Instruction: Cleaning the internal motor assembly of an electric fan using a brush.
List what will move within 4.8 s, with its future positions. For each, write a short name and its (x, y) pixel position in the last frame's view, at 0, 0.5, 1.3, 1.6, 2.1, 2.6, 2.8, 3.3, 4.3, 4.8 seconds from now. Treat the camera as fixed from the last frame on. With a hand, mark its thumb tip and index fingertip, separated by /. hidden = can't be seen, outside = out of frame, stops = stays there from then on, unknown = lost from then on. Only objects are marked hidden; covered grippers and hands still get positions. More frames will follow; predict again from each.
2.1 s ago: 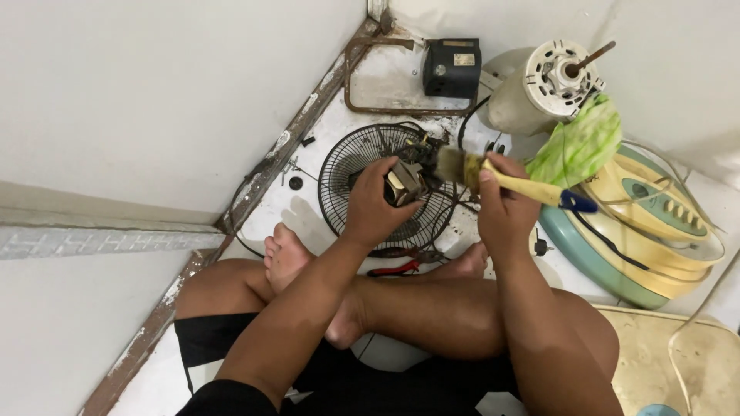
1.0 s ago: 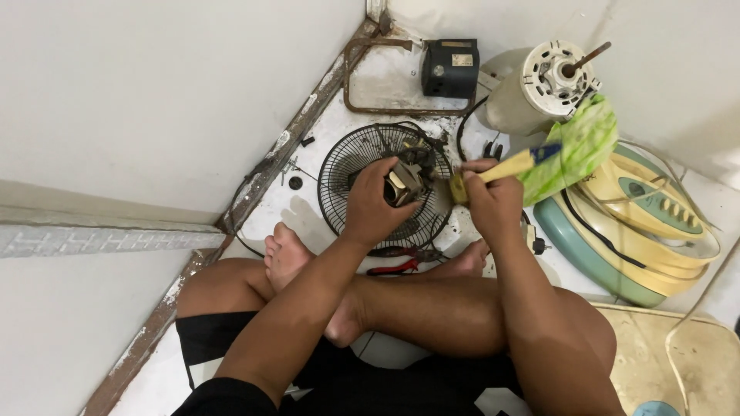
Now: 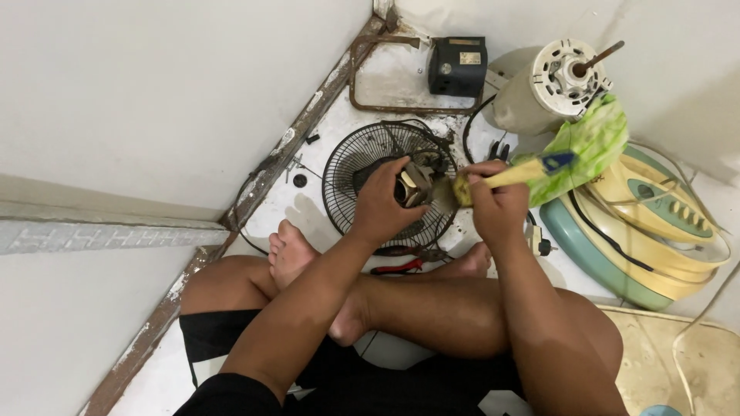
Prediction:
yellow paintbrush with blue tip: (499, 179) (485, 183) (508, 188) (488, 198) (506, 190) (455, 202) (466, 203) (461, 202) (461, 196) (464, 194)
small fan motor assembly with wiring: (417, 181) (415, 182) (421, 190) (418, 189) (423, 191) (417, 195) (423, 195) (419, 196) (421, 191) (425, 195)
left hand: (425, 209)/(405, 157) (427, 210)/(405, 154) (429, 216)/(416, 160) (428, 216)/(411, 157) (429, 218)/(419, 162) (428, 219)/(418, 161) (429, 222)/(420, 161) (429, 220)/(416, 158) (429, 219)/(412, 157) (429, 220)/(420, 160)
right hand: (468, 181)/(462, 172) (471, 179)/(471, 168) (476, 184)/(471, 179) (466, 190)/(465, 178) (475, 188)/(469, 182) (447, 190)/(447, 182) (441, 200)/(438, 195) (446, 193)/(445, 185) (442, 188)/(442, 184) (444, 186)/(442, 185)

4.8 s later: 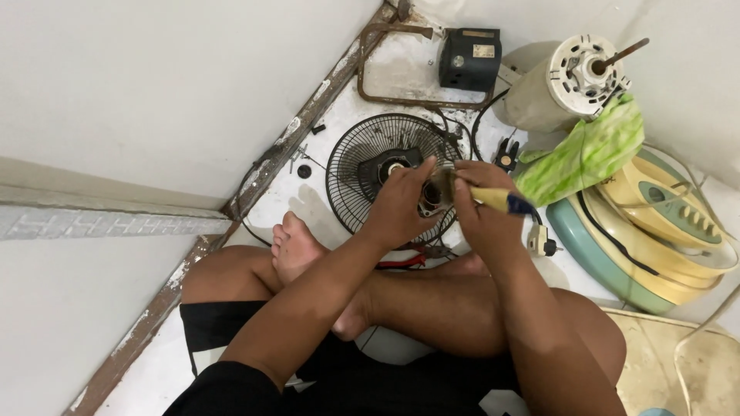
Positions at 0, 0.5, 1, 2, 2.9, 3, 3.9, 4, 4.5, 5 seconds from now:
yellow paintbrush with blue tip: (475, 193) (485, 191) (483, 189) (483, 201) (510, 181) (514, 178) (529, 167) (539, 170) (511, 182) (496, 193)
small fan motor assembly with wiring: (434, 192) (431, 190) (432, 191) (410, 163) (434, 157) (439, 158) (434, 181) (432, 179) (426, 179) (424, 178)
left hand: (436, 218)/(431, 156) (436, 218)/(428, 155) (433, 218)/(427, 155) (377, 156)/(396, 154) (425, 189)/(407, 150) (428, 190)/(404, 146) (438, 206)/(427, 159) (435, 203)/(424, 159) (430, 195)/(420, 156) (431, 197)/(423, 157)
right hand: (455, 184)/(453, 182) (457, 183)/(456, 178) (463, 187)/(460, 184) (460, 198)/(457, 178) (489, 177)/(487, 161) (498, 175)/(493, 158) (520, 165)/(506, 158) (538, 162)/(521, 159) (504, 181)/(499, 170) (485, 191)/(479, 184)

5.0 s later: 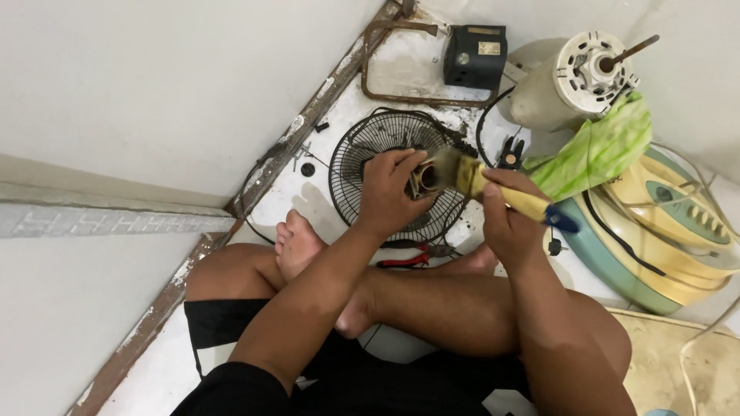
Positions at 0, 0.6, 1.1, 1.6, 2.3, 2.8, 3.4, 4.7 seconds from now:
yellow paintbrush with blue tip: (498, 191) (480, 192) (498, 182) (485, 180) (496, 169) (516, 167) (516, 166) (510, 175)
left hand: (432, 195)/(425, 154) (432, 195)/(422, 156) (433, 193)/(415, 151) (432, 194)/(409, 145) (434, 201)/(420, 146) (432, 202)/(421, 149) (434, 200)/(419, 148) (433, 196)/(413, 150)
right hand: (487, 189)/(481, 181) (477, 188)/(473, 179) (485, 182)/(479, 176) (471, 182)/(476, 169) (490, 163)/(495, 164) (508, 160)/(510, 160) (508, 160)/(508, 163) (507, 167)/(505, 168)

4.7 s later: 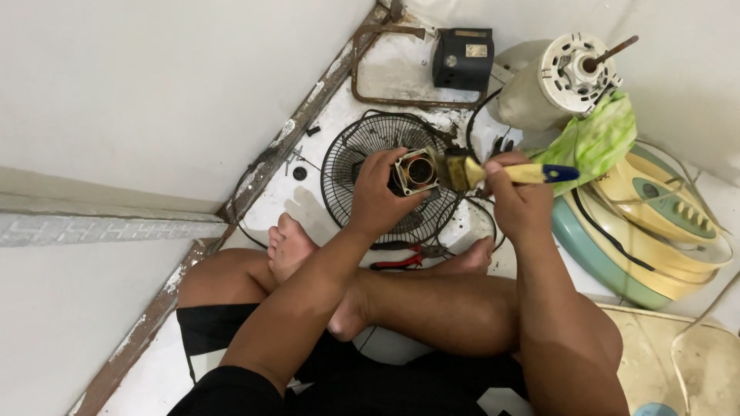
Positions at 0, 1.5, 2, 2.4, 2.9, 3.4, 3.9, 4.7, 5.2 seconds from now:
yellow paintbrush with blue tip: (501, 173) (521, 166) (489, 168) (514, 159) (478, 168) (488, 171) (479, 173) (495, 182) (482, 177)
small fan motor assembly with wiring: (416, 171) (414, 167) (404, 166) (399, 162) (399, 163) (402, 165) (401, 163) (394, 156) (392, 158)
left hand: (426, 196)/(404, 151) (425, 192)/(400, 151) (404, 166)/(384, 149) (392, 160)/(380, 150) (394, 159)/(380, 150) (403, 167)/(384, 152) (399, 163)/(382, 150) (380, 152)/(375, 150) (387, 158)/(372, 147)
right hand: (498, 166)/(496, 167) (520, 157)/(517, 160) (496, 167)/(496, 159) (510, 161)/(509, 151) (476, 171)/(482, 161) (483, 173)/(483, 168) (478, 176)/(477, 168) (495, 175)/(492, 176) (492, 168)/(488, 169)

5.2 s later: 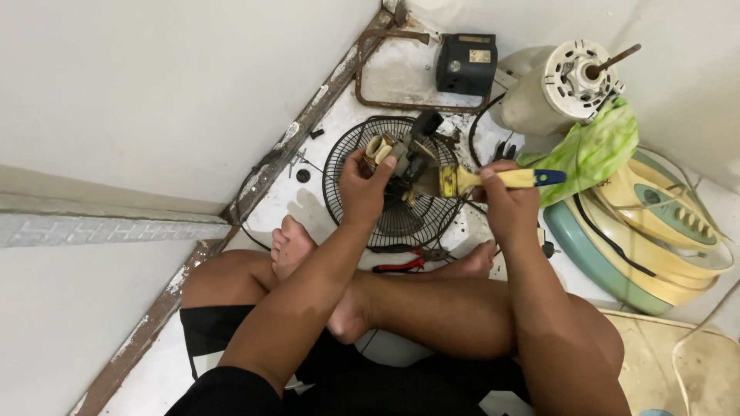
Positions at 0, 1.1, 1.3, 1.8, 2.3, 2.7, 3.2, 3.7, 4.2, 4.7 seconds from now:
yellow paintbrush with blue tip: (484, 179) (488, 199) (501, 182) (501, 188) (501, 189) (492, 173) (484, 174) (486, 177) (490, 171) (534, 152)
small fan motor assembly with wiring: (395, 159) (404, 159) (414, 168) (417, 173) (419, 177) (422, 177) (421, 176) (424, 180) (424, 179) (400, 161)
left hand: (390, 159)/(375, 148) (419, 179)/(384, 147) (425, 189)/(395, 150) (426, 195)/(402, 153) (430, 198)/(409, 157) (430, 201)/(404, 145) (428, 202)/(408, 147) (430, 204)/(414, 150) (430, 204)/(416, 155) (385, 164)/(374, 145)
right hand: (494, 170)/(491, 172) (487, 185)/(482, 195) (507, 179)/(504, 182) (500, 181)/(497, 186) (498, 180)/(499, 188) (492, 176)/(502, 172) (490, 178)/(485, 169) (486, 173)/(487, 174) (500, 167)/(500, 169) (522, 156)/(533, 143)

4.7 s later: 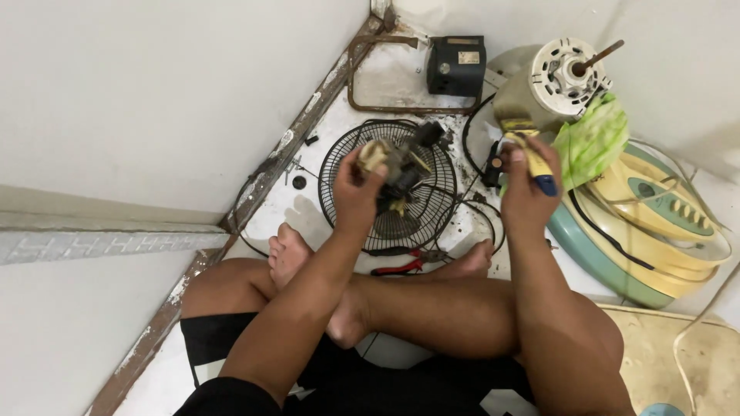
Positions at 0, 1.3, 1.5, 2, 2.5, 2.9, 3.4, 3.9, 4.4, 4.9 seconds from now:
yellow paintbrush with blue tip: (527, 150) (478, 155) (486, 165) (477, 178) (481, 181) (487, 189) (485, 220) (492, 212) (466, 194) (468, 197)
small fan motor assembly with wiring: (395, 164) (405, 163) (388, 157) (381, 154) (387, 163) (390, 162) (385, 179) (377, 184) (380, 182) (374, 174)
left hand: (380, 168)/(369, 150) (396, 181)/(403, 166) (376, 171)/(399, 164) (371, 168)/(391, 164) (381, 172)/(386, 159) (391, 177)/(385, 161) (358, 187)/(391, 181) (351, 189)/(387, 187) (354, 187)/(390, 188) (349, 179)/(386, 177)
right hand: (516, 154)/(526, 141) (469, 176)/(479, 148) (483, 178)/(486, 160) (487, 174)/(482, 177) (489, 172)/(486, 177) (499, 186)/(493, 188) (491, 217)/(488, 220) (497, 223)/(497, 209) (482, 201)/(478, 191) (472, 206)/(469, 195)

